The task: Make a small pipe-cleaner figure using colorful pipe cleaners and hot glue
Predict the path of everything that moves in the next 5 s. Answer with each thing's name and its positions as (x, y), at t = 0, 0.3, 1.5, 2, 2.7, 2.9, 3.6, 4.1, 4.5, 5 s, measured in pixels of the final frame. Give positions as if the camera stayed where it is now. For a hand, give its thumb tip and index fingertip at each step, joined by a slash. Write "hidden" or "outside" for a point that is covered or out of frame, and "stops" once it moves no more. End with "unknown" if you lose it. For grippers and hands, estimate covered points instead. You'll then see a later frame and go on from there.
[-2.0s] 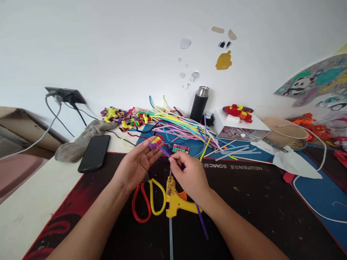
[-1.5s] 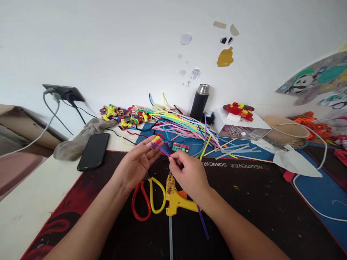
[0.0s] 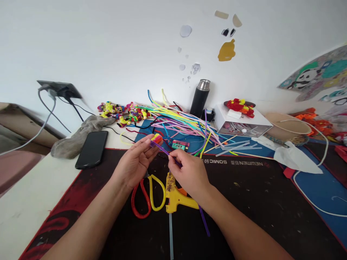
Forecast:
multicolored pipe-cleaner figure with long purple stem: (156, 140) (156, 141) (156, 141) (157, 142) (157, 141) (160, 143) (164, 147) (165, 148) (166, 150) (166, 152)
left hand: (152, 140)/(153, 135) (152, 140)/(152, 136) (152, 143)/(152, 137) (153, 143)/(153, 137) (155, 142)/(155, 138) (159, 143)/(158, 139) (162, 146)/(163, 140) (164, 147)/(165, 142) (164, 148)/(167, 144) (163, 149)/(167, 146)
right hand: (172, 158)/(169, 160) (172, 158)/(170, 161) (169, 159)/(168, 162) (168, 159)/(167, 163) (165, 160)/(163, 160) (163, 158)/(162, 156) (163, 158)/(162, 163) (164, 157)/(164, 162) (164, 157)/(164, 160) (163, 158)/(167, 150)

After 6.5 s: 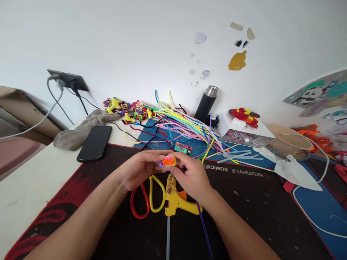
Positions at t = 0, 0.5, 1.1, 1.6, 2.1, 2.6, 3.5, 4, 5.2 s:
multicolored pipe-cleaner figure with long purple stem: (169, 161) (169, 162) (168, 162) (169, 162) (168, 162) (168, 162) (168, 162) (168, 162) (178, 151)
left hand: (166, 157)/(176, 152) (167, 159)/(177, 154) (167, 160)/(177, 155) (167, 159)/(178, 154) (167, 158)/(177, 155) (166, 159)/(177, 155) (167, 158)/(177, 155) (169, 156)/(177, 156) (174, 160)/(171, 148)
right hand: (169, 165)/(164, 158) (170, 166)/(166, 159) (170, 166)/(165, 159) (170, 166)/(165, 159) (169, 166)/(165, 159) (169, 166)/(165, 159) (168, 166)/(164, 157) (167, 167)/(163, 159) (173, 157)/(173, 155)

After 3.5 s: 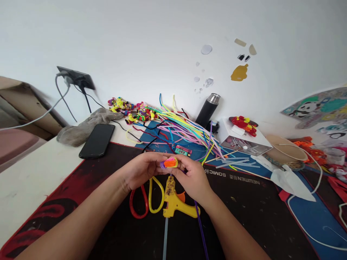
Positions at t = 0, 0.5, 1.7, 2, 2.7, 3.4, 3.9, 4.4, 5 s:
multicolored pipe-cleaner figure with long purple stem: (170, 163) (169, 164) (181, 154) (180, 153) (175, 150) (173, 150) (173, 149) (175, 151) (177, 151)
left hand: (169, 159)/(178, 157) (171, 157)/(178, 158) (176, 161)/(173, 150) (174, 160)/(173, 153) (170, 156)/(168, 152) stops
right hand: (169, 167)/(165, 158) (168, 168)/(164, 160) (176, 159)/(175, 156) (176, 159)/(175, 157) (176, 156)/(175, 162) (176, 155)/(176, 163) (175, 156)/(174, 164) (174, 156)/(175, 164) (175, 156)/(175, 160)

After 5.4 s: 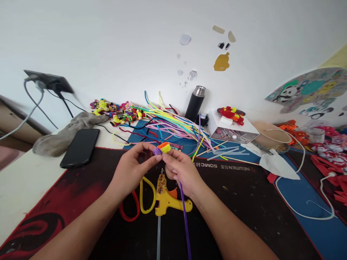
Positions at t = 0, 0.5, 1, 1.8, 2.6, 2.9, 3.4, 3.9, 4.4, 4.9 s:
multicolored pipe-cleaner figure with long purple stem: (163, 149) (163, 149) (163, 152) (155, 152) (154, 152) (156, 152) (157, 154) (159, 155) (162, 155) (159, 156)
left hand: (162, 155)/(156, 151) (163, 156)/(158, 154) (162, 165)/(161, 137) (160, 160)/(156, 146) (161, 158)/(156, 147) (163, 161)/(157, 148) (164, 164)/(159, 148) (164, 167)/(162, 150) (164, 164)/(164, 146) (162, 163)/(164, 149)
right hand: (162, 154)/(164, 159) (162, 154)/(163, 157) (162, 156)/(164, 158) (159, 155)/(164, 161) (161, 155)/(164, 160) (160, 155)/(164, 160) (160, 158)/(161, 161) (161, 160)/(157, 162) (160, 157)/(164, 161) (156, 158)/(161, 163)

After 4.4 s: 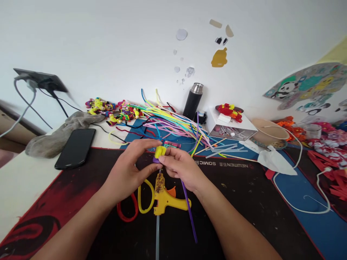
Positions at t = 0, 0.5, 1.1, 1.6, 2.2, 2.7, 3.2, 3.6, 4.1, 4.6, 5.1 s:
multicolored pipe-cleaner figure with long purple stem: (159, 154) (157, 155) (154, 153) (152, 151) (152, 151) (152, 150) (153, 152) (153, 151) (156, 152) (158, 154) (160, 156)
left hand: (162, 163)/(162, 145) (160, 162)/(162, 148) (159, 159)/(159, 146) (157, 156)/(156, 145) (157, 156)/(154, 144) (158, 157)/(155, 144) (158, 160)/(156, 145) (160, 160)/(155, 144) (158, 160)/(156, 144) (157, 161)/(164, 147) (163, 166)/(167, 146)
right hand: (158, 156)/(162, 160) (154, 157)/(159, 162) (159, 154)/(163, 158) (157, 156)/(154, 150) (162, 154)/(160, 158) (162, 154)/(161, 159) (161, 155)/(160, 159) (156, 157)/(159, 161) (157, 158)/(154, 159) (160, 160)/(155, 160) (158, 160)/(159, 160)

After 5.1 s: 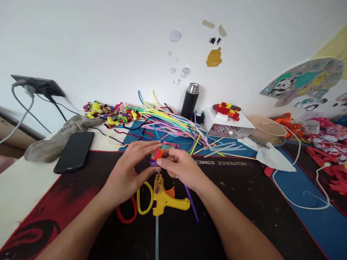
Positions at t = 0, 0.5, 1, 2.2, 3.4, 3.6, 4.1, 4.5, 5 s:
multicolored pipe-cleaner figure with long purple stem: (157, 157) (153, 156) (150, 152) (149, 152) (156, 154) (155, 155) (152, 153) stops
left hand: (160, 166)/(163, 147) (159, 163)/(159, 149) (156, 159)/(156, 145) (155, 161)/(151, 144) (159, 163)/(158, 144) (158, 163)/(160, 147) (156, 159)/(156, 145) stops

